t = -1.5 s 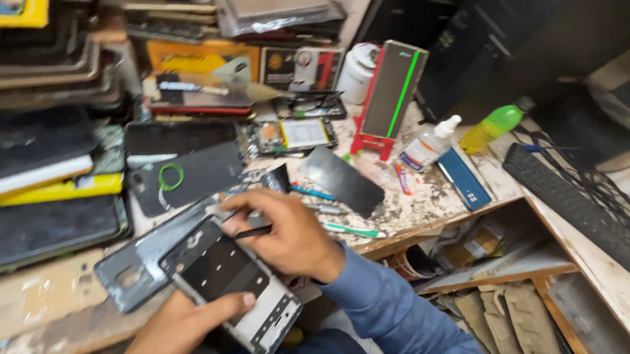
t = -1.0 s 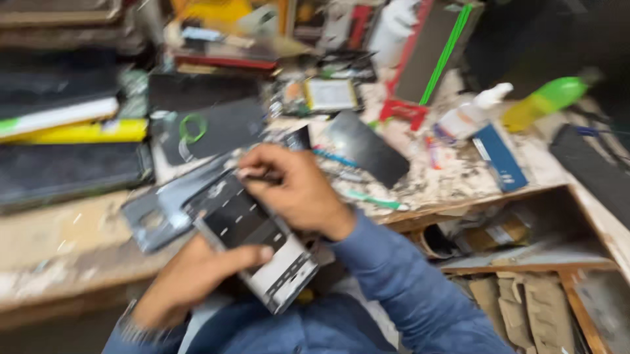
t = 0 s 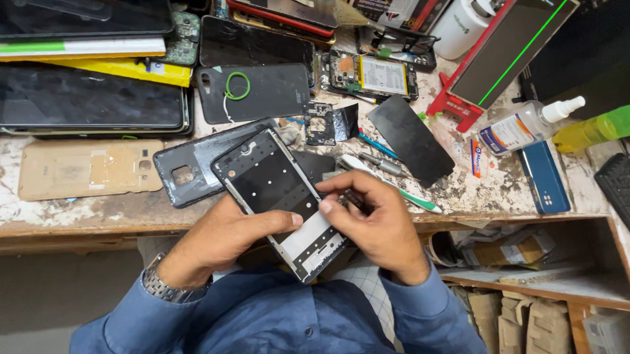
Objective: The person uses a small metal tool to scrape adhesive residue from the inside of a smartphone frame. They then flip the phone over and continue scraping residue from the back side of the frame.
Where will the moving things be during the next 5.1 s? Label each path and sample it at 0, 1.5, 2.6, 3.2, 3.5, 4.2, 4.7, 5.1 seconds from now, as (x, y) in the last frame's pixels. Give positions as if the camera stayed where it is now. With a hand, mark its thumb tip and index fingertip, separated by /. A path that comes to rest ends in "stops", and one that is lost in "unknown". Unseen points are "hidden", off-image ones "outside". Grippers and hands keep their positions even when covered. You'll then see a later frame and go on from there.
black and silver smartphone frame: (282, 204) (274, 197) (265, 191) (264, 188) (267, 188) (254, 187) (277, 193) (279, 193)
black metal tweezers: (352, 200) (396, 187) (416, 213) (375, 248) (351, 269) (301, 300) (297, 269) (296, 278)
left hand: (294, 223)/(306, 196) (292, 210)/(298, 180) (283, 197)/(281, 155) (272, 183)/(284, 167) (267, 178)/(284, 164) (165, 158)/(278, 146) (213, 128)/(311, 158) (211, 128)/(306, 149)
right hand: (324, 208)/(321, 190) (372, 167)/(369, 152) (385, 200)/(378, 191) (354, 242)/(310, 214) (348, 251)/(307, 225) (276, 285)/(250, 255) (280, 255)/(252, 231) (284, 265)/(248, 243)

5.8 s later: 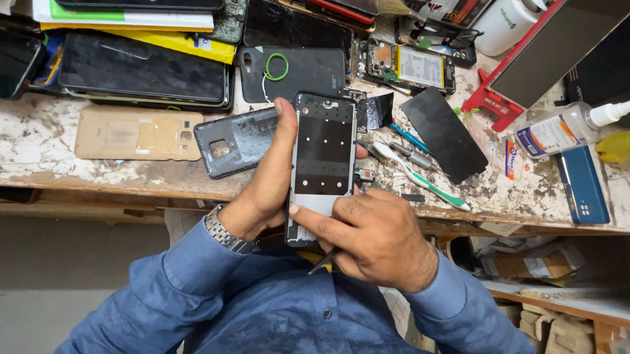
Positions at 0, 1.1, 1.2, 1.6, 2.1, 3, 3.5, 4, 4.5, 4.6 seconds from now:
black metal tweezers: (335, 253) (350, 244) (350, 244) (350, 247) (346, 247) (346, 249) (347, 248) (348, 254) (351, 204) (332, 205)
right hand: (316, 241)/(296, 214) (319, 232)/(328, 223) (319, 232)/(329, 221) (317, 234)/(325, 226) (319, 232)/(326, 224) (318, 236)/(327, 228) (319, 234)/(328, 226) (319, 238)/(326, 231) (335, 228)/(326, 207) (312, 230)/(304, 210)

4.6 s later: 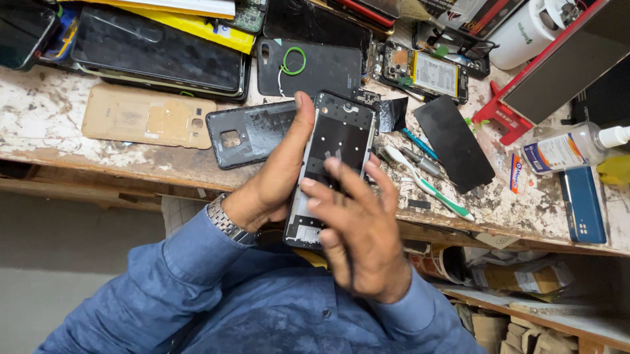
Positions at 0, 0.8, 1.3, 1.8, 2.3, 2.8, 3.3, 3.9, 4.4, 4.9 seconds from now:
black and silver smartphone frame: (330, 171) (332, 168) (330, 162) (308, 132) (293, 121) (300, 125) stops
black metal tweezers: (345, 202) (343, 217) (338, 261) (400, 263) (384, 234) (372, 222) (369, 213) (371, 206) (366, 205) (376, 191)
left hand: (296, 92)/(368, 136) (297, 94)/(369, 136) (287, 92)/(365, 132) (230, 90)/(356, 105) (234, 108)/(333, 88) (252, 102)/(333, 96) (242, 103)/(332, 97) (245, 110)/(335, 97) (249, 117)/(335, 98) (244, 118)/(336, 100)
right hand: (322, 226)/(316, 205) (317, 226)/(324, 203) (315, 280)/(315, 261) (384, 275)/(376, 246) (361, 230)/(364, 217) (335, 216)/(339, 208) (337, 208)/(338, 204) (337, 204)/(337, 203) (328, 204)/(327, 202) (345, 189)/(344, 192)

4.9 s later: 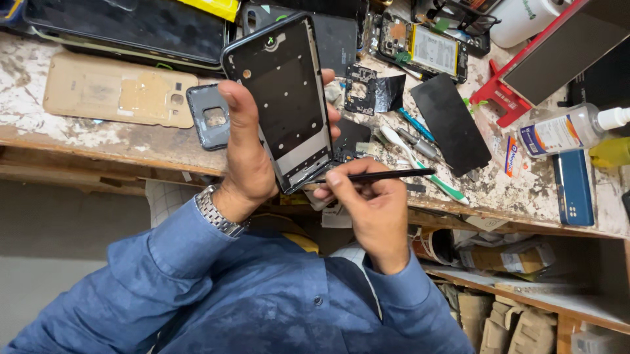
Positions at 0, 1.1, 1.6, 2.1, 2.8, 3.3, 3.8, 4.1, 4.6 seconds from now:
black and silver smartphone frame: (283, 101) (281, 104) (285, 103) (272, 102) (269, 101) (279, 102) (272, 100) stops
black metal tweezers: (366, 177) (352, 188) (397, 173) (373, 202) (383, 198) (376, 195) (364, 195) (364, 198) (369, 198)
left hand: (220, 94)/(325, 77) (218, 95)/(315, 65) (215, 87)/(321, 73) (182, 60)/(309, 67) (190, 79)/(303, 69) (222, 120)/(297, 66) (210, 96)/(299, 67) (192, 85)/(289, 66) (178, 72)/(292, 64)
right hand: (334, 175)/(332, 178) (314, 190)/(313, 190) (359, 164)/(358, 165) (341, 169)/(355, 162) (355, 178)/(372, 176) (350, 169)/(365, 170) (343, 163)/(359, 168) (341, 168)/(359, 171) (347, 168)/(366, 171)

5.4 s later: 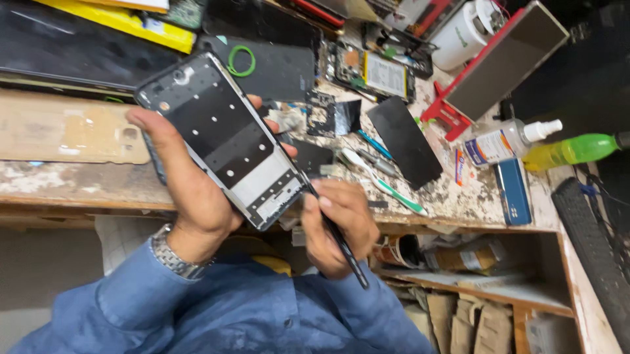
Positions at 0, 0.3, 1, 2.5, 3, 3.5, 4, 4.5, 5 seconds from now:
black and silver smartphone frame: (223, 141) (225, 143) (245, 151) (265, 174) (264, 175) (265, 175) (267, 174) (267, 172) (263, 172)
black metal tweezers: (335, 230) (328, 226) (328, 209) (341, 150) (341, 149) (333, 147) (342, 148) (328, 142) (314, 137)
left hand: (122, 110)/(256, 104) (129, 110)/(259, 105) (171, 111)/(277, 113) (202, 112)/(296, 136) (195, 108)/(300, 136) (205, 109)/(298, 138) (204, 105)/(301, 139) (214, 97)/(296, 120) (212, 97)/(296, 121)
right hand: (307, 197)/(326, 201) (300, 192)/(318, 199) (302, 175)/(318, 180) (311, 115)/(330, 118) (309, 116)/(328, 121) (300, 118)/(321, 121) (310, 115)/(329, 117) (286, 109)/(304, 113) (274, 105)/(289, 109)

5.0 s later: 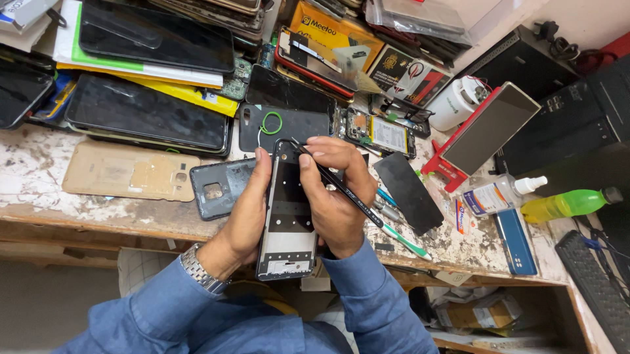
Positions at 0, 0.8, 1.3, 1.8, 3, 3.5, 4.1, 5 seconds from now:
black and silver smartphone frame: (291, 208) (291, 208) (288, 210) (290, 212) (286, 217) (292, 214) (291, 217) (260, 208)
black metal tweezers: (334, 181) (328, 178) (338, 185) (342, 179) (347, 198) (362, 181) (325, 214) (359, 214)
left hand: (259, 152)/(318, 170) (259, 150)/(311, 162) (258, 148)/(321, 177) (260, 149)/(321, 178) (252, 147)/(325, 180) (250, 143)/(330, 181) (265, 148)/(327, 185) (184, 166)/(296, 169)
right hand: (305, 158)/(316, 160) (297, 155)/(310, 157) (293, 165)/(309, 165) (300, 162)/(313, 162) (300, 191)/(311, 192) (334, 172)/(348, 168) (306, 211)/(302, 201) (343, 203)/(347, 197)

